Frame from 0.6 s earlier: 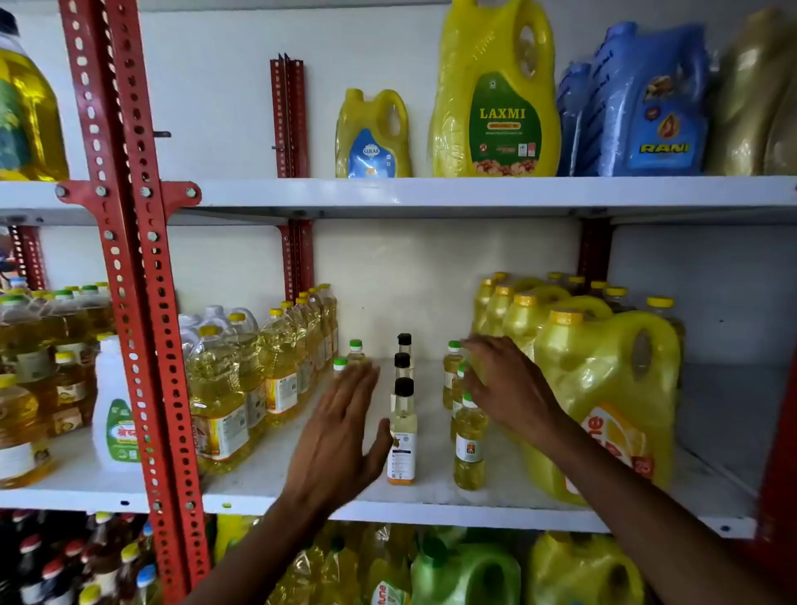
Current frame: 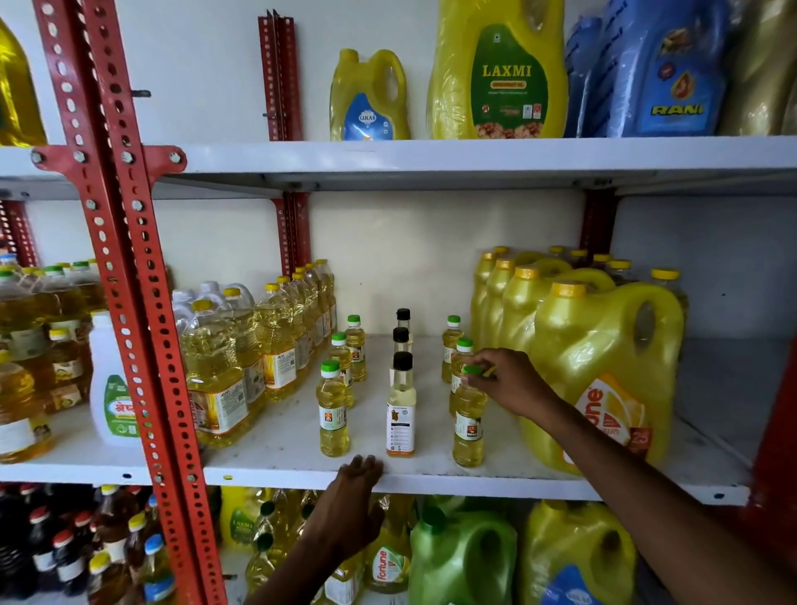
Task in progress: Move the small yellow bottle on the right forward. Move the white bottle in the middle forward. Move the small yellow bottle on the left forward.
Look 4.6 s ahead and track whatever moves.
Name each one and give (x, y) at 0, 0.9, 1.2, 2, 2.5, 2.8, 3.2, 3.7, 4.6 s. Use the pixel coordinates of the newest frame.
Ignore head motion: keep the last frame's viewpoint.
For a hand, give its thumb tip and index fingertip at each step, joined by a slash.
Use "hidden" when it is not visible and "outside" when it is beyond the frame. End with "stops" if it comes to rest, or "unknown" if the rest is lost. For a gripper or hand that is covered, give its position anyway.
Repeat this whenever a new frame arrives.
white-labelled bottle with black cap: (401, 408) (401, 408) (401, 408) (391, 413) (392, 420) stops
small yellow oil bottle with green cap: (333, 409) (333, 409) (333, 409) (333, 409) (333, 409) (333, 409) (331, 409) (323, 412) (317, 420)
left hand: (382, 501)/(382, 450) (377, 503)/(379, 449) (362, 504)/(364, 451) (357, 505)/(364, 451) (355, 504)/(363, 449) (337, 493)/(338, 444) (285, 498)/(288, 458) (278, 501)/(287, 461) (283, 490)/(285, 449)
right hand: (464, 381)/(467, 365) (460, 390)/(465, 365) (419, 368)/(420, 338) (378, 376)/(386, 359) (379, 383)/(383, 367) (368, 383)/(384, 353) (328, 376)/(317, 361) (307, 382)/(313, 362) (302, 390)/(316, 354)

